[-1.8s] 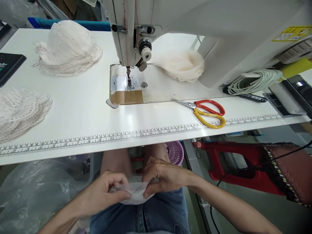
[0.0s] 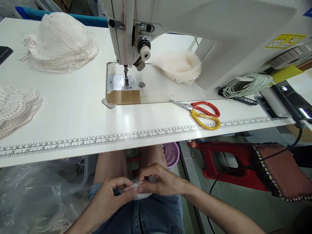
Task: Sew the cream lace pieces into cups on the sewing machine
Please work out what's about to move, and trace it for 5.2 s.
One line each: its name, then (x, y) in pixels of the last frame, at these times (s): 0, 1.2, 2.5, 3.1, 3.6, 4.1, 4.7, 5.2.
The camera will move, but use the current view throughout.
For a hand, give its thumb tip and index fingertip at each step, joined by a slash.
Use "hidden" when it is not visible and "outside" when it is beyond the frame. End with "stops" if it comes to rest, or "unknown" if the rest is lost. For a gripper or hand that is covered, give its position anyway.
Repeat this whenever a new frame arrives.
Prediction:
red and yellow scissors: (198, 112) (196, 112) (169, 195) (168, 195) (168, 195) (164, 195) (163, 195) (158, 194)
sewn cream lace cup: (137, 190) (139, 201) (138, 202) stops
left hand: (139, 188)/(138, 192) (141, 199)/(140, 202) (136, 204)/(136, 206) (137, 205)/(137, 210) (137, 206)/(137, 209) (136, 205)/(134, 208) stops
right hand: (136, 192)/(138, 189) (203, 117)/(200, 108) (175, 205)/(165, 186) (175, 204)/(164, 187) (176, 204)/(165, 188) (173, 207)/(162, 187) (172, 204)/(162, 187) (170, 200)/(160, 188)

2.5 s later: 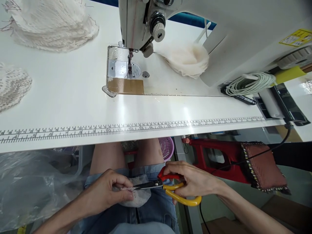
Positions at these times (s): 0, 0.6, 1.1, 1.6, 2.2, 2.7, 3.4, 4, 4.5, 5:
red and yellow scissors: (168, 187) (168, 187) (168, 187) (164, 186) (163, 186) (159, 186) (203, 109) (231, 72) (223, 56) hidden
sewn cream lace cup: (136, 192) (136, 194) (136, 194) (136, 194) (136, 193) (135, 193) (30, 99) hidden outside outside
right hand: (172, 195)/(163, 178) (173, 195)/(162, 179) (174, 195)/(163, 179) (170, 197)/(160, 179) (170, 195)/(160, 179) (168, 191)/(158, 180) (198, 119)/(195, 112) (196, 109)/(192, 98) (66, 75)/(66, 75) outside

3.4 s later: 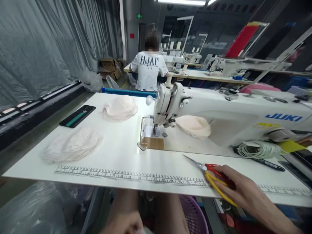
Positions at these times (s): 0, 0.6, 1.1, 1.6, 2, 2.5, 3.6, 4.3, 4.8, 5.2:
red and yellow scissors: (211, 174) (217, 159) (214, 157) stops
sewn cream lace cup: (114, 155) (94, 93) (116, 99) (116, 103) (110, 98) (122, 103) (119, 111) stops
right hand: (215, 182)/(211, 174) (210, 172)/(205, 161) (126, 140)/(125, 140) (121, 89)/(123, 92) (116, 79)/(117, 86) (133, 93)/(130, 91) (105, 129)/(102, 129) (81, 129)/(84, 137) (83, 130)/(84, 137) (90, 131)/(95, 135)

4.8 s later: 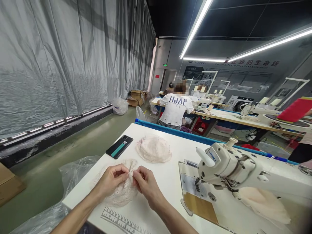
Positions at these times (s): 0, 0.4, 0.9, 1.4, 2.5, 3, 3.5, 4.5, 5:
cream lace piece: (122, 181) (122, 182) (128, 201) hidden outside hidden hidden (193, 225) (193, 225)
cream lace piece: hidden hidden (145, 223) hidden outside outside stops
left hand: (131, 174)/(129, 177) (127, 171)/(126, 173) (142, 187)/(142, 193) unknown
right hand: (135, 171)/(135, 179) (139, 173)/(144, 180) (144, 185)/(144, 191) outside outside (253, 220)/(247, 219) (261, 199)/(252, 191) outside outside

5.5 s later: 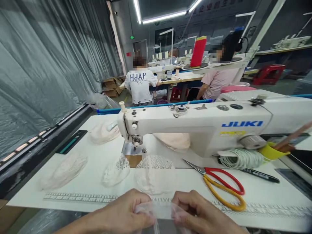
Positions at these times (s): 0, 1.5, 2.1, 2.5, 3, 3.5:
sheer mesh lining piece: hidden hidden hidden (175, 144) (187, 174) outside
left hand: (154, 219)/(148, 223) (160, 161)/(167, 164) (163, 152)/(168, 149) (167, 151)/(173, 148) (172, 150)/(183, 147) (149, 226)/outside
right hand: (170, 212)/(179, 217) (176, 141)/(175, 143) (178, 145)/(178, 143) (182, 141)/(179, 141) (199, 155)/(191, 158) (190, 203)/(165, 186)

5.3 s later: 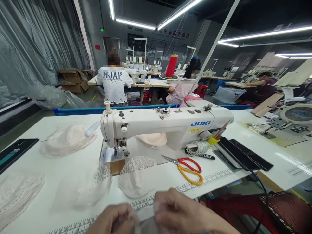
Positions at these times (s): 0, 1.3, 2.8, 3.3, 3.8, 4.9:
cream lace piece: (92, 184) (95, 176) (102, 168) (109, 160) (109, 159) (109, 158)
sheer mesh lining piece: (82, 187) (94, 189) (102, 179) (110, 171) stops
sheer mesh lining piece: (145, 222) (150, 157) stops
left hand: (140, 210)/(133, 224) (99, 163)/(105, 159) (104, 161)/(109, 162) unknown
right hand: (154, 214)/(159, 220) (117, 172)/(113, 158) (115, 170)/(113, 172) (121, 162)/(119, 163) (119, 164)/(120, 161) (120, 173)/(120, 180)

